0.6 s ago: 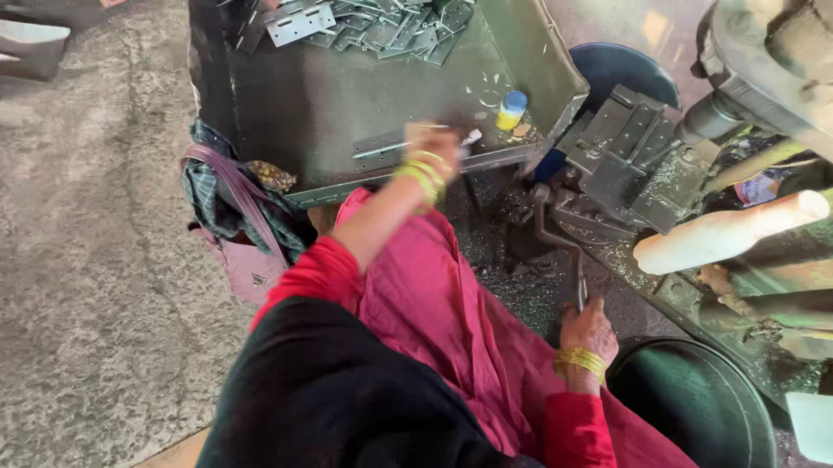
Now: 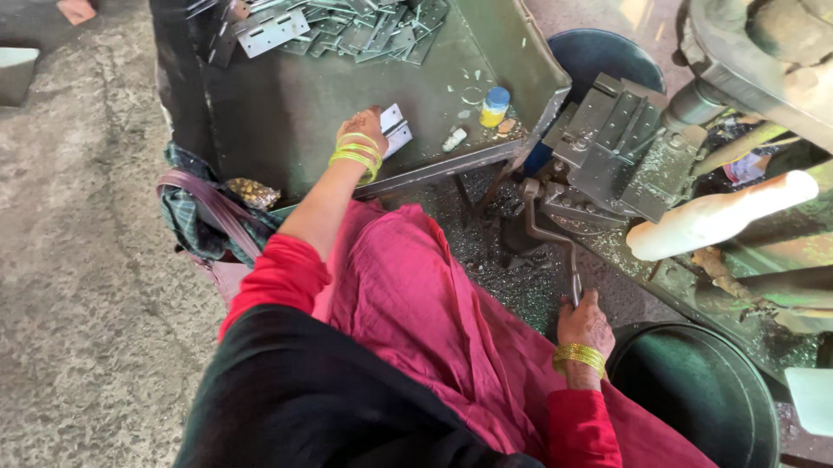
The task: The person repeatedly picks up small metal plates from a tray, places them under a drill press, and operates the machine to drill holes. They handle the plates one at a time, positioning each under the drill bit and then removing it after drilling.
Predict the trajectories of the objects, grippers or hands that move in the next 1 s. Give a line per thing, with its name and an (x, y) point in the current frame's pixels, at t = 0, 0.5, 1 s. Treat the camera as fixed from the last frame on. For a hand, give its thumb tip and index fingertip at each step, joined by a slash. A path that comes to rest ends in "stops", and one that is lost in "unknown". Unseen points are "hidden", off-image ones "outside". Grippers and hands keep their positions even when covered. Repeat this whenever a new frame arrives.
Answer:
silver metal hinge plate: (388, 131) (530, 159) (584, 196)
left hand: (389, 133)/(382, 108) (519, 137)/(523, 128) (577, 199)/(577, 187)

